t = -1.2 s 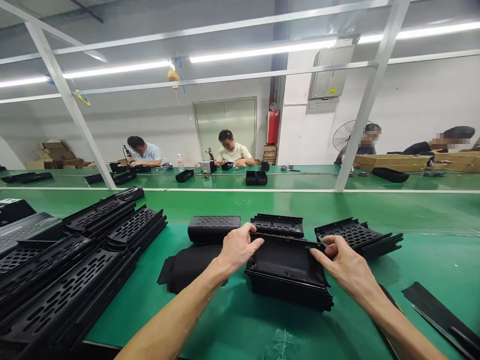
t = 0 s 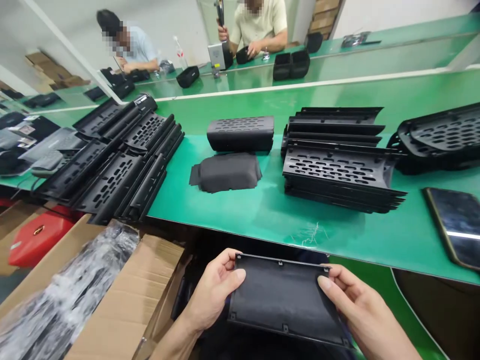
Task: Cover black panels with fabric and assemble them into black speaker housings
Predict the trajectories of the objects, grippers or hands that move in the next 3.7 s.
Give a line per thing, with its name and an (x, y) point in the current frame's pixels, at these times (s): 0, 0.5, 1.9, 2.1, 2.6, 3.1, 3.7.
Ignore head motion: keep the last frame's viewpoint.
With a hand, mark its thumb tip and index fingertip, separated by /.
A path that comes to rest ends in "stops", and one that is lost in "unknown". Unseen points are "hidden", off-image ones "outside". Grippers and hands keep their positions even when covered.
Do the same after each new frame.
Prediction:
black fabric sheet: (283, 298) (299, 299) (393, 308) (429, 326) outside (315, 331) (327, 340)
black perforated curved panel: (283, 298) (299, 299) (390, 307) (425, 324) outside (314, 329) (326, 338)
left hand: (246, 271)/(245, 263) (258, 268)/(259, 256) (355, 266)/(341, 245) (392, 286)/(368, 255) (370, 310)/(357, 274) (266, 286)/(268, 260) (279, 287)/(285, 264)
right hand: (319, 280)/(319, 274) (340, 280)/(338, 277) (466, 312)/(423, 283) outside/(461, 302) outside/(472, 341) outside/(361, 325) outside/(364, 349)

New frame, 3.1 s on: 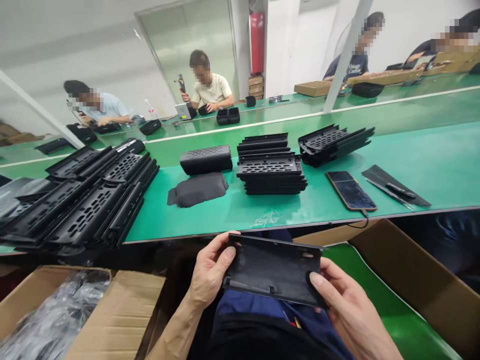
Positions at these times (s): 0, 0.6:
black fabric sheet: (273, 269) (284, 276)
black perforated curved panel: (273, 269) (284, 276)
left hand: (235, 248)/(236, 236) (247, 252)/(251, 239)
right hand: (313, 271)/(303, 259) (319, 287)/(309, 276)

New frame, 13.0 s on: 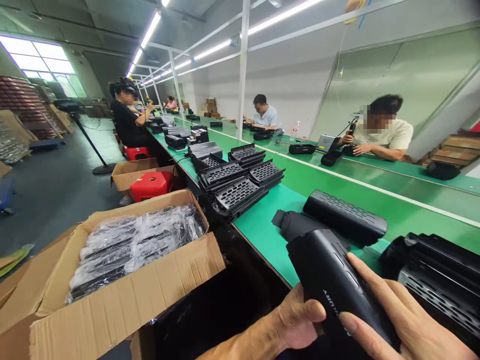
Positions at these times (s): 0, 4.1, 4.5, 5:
black Merkury speaker housing: (337, 290) (423, 355) (403, 344) (390, 335)
left hand: (327, 316)/(353, 291) (323, 321)/(318, 249) (323, 313)/(314, 252) (291, 273)/(294, 237)

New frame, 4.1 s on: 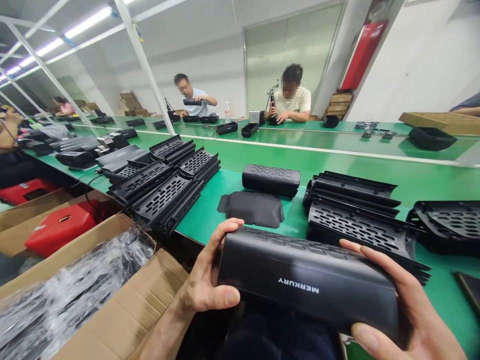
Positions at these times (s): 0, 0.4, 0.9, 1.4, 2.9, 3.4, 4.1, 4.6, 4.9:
black Merkury speaker housing: (307, 280) (301, 276) (288, 278) (276, 254) outside outside outside outside outside
left hand: (235, 302)/(235, 227) (243, 288)/(237, 229) (212, 265)/(220, 222) (251, 319)/(223, 210) outside/(266, 316) (273, 338)/(270, 312) (278, 341)/(274, 313) (277, 340)/(273, 311) outside/(267, 304)

